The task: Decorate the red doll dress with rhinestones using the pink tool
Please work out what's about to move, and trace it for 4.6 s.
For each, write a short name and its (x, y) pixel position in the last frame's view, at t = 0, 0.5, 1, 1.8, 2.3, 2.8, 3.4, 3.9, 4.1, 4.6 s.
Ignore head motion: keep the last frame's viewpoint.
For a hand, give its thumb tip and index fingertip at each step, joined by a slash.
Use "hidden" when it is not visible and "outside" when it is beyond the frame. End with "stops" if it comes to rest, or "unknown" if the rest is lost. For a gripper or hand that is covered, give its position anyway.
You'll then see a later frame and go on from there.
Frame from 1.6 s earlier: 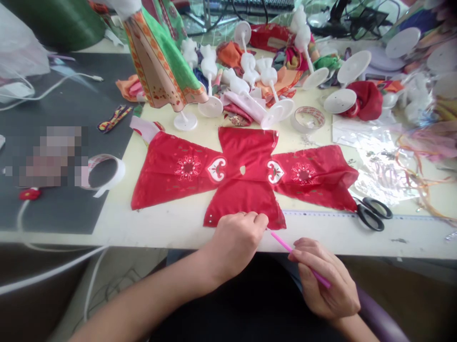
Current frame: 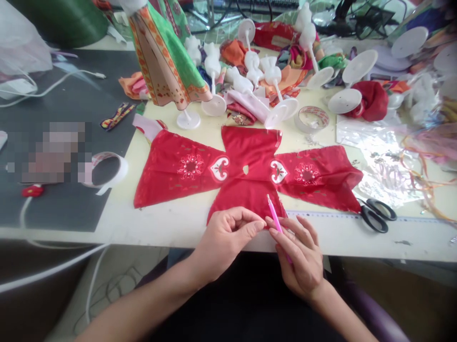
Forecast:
pink rhinestone pen: (279, 229) (292, 249) (293, 257) (295, 259) (295, 259) (297, 260) (305, 254) (297, 248) stops
left hand: (265, 222)/(266, 227) (252, 206)/(252, 214) (253, 209)/(258, 211) (256, 214)/(261, 213) (255, 214)/(260, 214) (256, 216)/(261, 214) (253, 215)/(258, 214) (258, 226)/(262, 221) (257, 229)/(262, 223) (257, 229)/(261, 226)
right hand: (281, 242)/(270, 231) (295, 264)/(285, 254) (299, 273)/(286, 258) (301, 272)/(290, 260) (301, 270)/(290, 259) (303, 271)/(291, 260) (309, 267)/(302, 254) (302, 256)/(296, 248) (301, 255)/(296, 249) (299, 253)/(293, 247)

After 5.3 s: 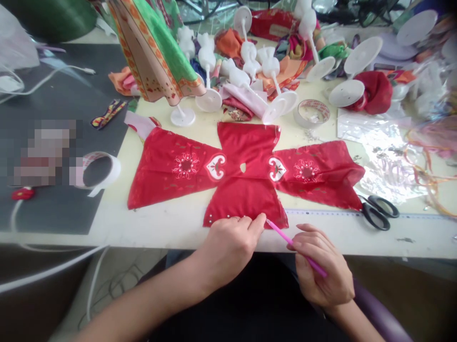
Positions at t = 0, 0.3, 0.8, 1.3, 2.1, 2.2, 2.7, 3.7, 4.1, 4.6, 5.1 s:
pink rhinestone pen: (295, 247) (295, 247) (304, 250) (307, 245) (310, 227) (296, 225) (274, 226) (295, 230) (288, 225) (289, 201) (268, 173)
left hand: (253, 229)/(264, 215) (253, 228)/(263, 217) (247, 229)/(262, 216) (256, 224)/(263, 212) (254, 231)/(261, 213) (249, 229)/(256, 213) (215, 220)/(220, 208) (211, 201)/(214, 192) (215, 192)/(214, 197) (221, 182)/(226, 171) (209, 172)/(211, 160)
right hand: (299, 253)/(292, 246) (299, 252)/(293, 247) (308, 256)/(302, 249) (309, 255)/(307, 244) (302, 244)/(293, 230) (291, 241)/(280, 230) (276, 243)/(259, 231) (287, 244)/(278, 237) (283, 239)/(273, 227) (282, 218)/(274, 204) (269, 195)/(260, 185)

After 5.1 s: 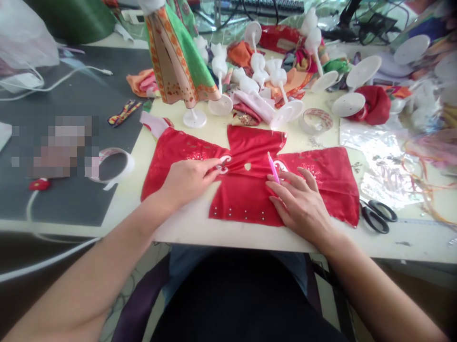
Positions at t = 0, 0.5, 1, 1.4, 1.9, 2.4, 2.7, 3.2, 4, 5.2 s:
pink rhinestone pen: (276, 175) (284, 173) (293, 175) (312, 182) (303, 221) (285, 224) (292, 224) (306, 221) (306, 220) (425, 129)
red doll dress: (248, 174) (242, 175) (242, 175) (241, 177) (241, 177) (240, 176) (241, 177) stops
left hand: (220, 171)/(221, 160) (212, 169)/(210, 167) (227, 179)/(227, 174) (247, 206)/(259, 207) (238, 233)/(241, 239) (208, 218)/(211, 212) (203, 217)/(206, 216) (197, 220)/(197, 222) (192, 207)/(194, 219) (218, 111)/(228, 106)
right hand: (276, 195)/(268, 185) (280, 193)/(275, 179) (288, 192)/(281, 182) (296, 201)/(294, 189) (292, 234)/(288, 231) (281, 237)/(273, 230) (286, 236)/(279, 229) (296, 233)/(289, 226) (297, 232)/(291, 227) (349, 157)/(366, 128)

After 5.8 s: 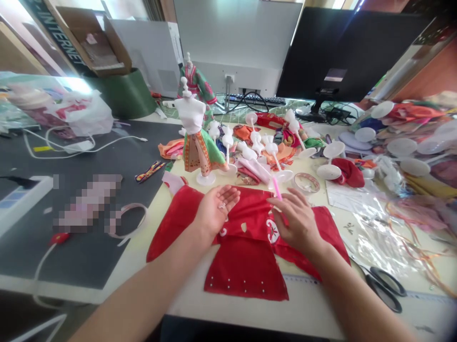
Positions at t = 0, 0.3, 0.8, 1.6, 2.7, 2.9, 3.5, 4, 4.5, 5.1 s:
pink rhinestone pen: (279, 198) (250, 211) (242, 234) (242, 240) (253, 207) (250, 210) (256, 207) (255, 206) (256, 208) (253, 209)
small cluster of rhinestones: (221, 206) (221, 206) (212, 218) (211, 215) (238, 224) (239, 226) (239, 221) stops
left hand: (224, 189)/(230, 187) (222, 191)/(227, 187) (213, 202)/(217, 195) (215, 198)/(220, 194) (221, 193)/(246, 194) (227, 198)/(252, 199) (224, 197)/(249, 197) (226, 197)/(251, 197) stops
right hand: (275, 211)/(267, 205) (257, 230)/(246, 229) (255, 254)/(241, 251) (251, 273)/(234, 262) (250, 223)/(242, 217) (246, 226)/(239, 219) (254, 223)/(246, 219) (251, 224)/(244, 223) stops

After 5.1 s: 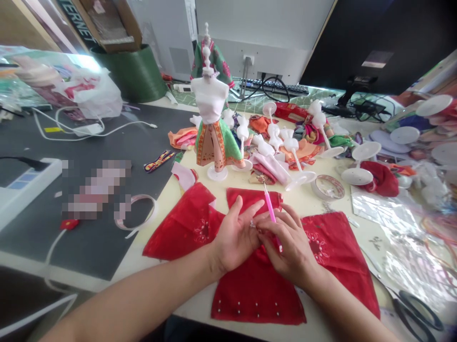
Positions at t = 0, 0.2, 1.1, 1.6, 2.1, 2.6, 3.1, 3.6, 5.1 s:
pink rhinestone pen: (272, 215) (270, 216) (294, 207) (294, 206) (292, 207) (291, 207) (291, 209) stops
left hand: (242, 199)/(267, 201) (244, 199)/(272, 202) (270, 223)/(270, 224) (269, 221)/(269, 223) (270, 222)/(268, 226) (270, 222)/(267, 225) (270, 223)/(268, 225) (274, 224)/(268, 231) (268, 221)/(267, 223)
right hand: (267, 234)/(259, 231) (267, 234)/(258, 233) (277, 222)/(278, 218) (278, 225)/(277, 219) (276, 224)/(275, 220) (276, 225)/(274, 220) (276, 226)/(273, 220) (277, 227)/(272, 220) (280, 230)/(274, 219)

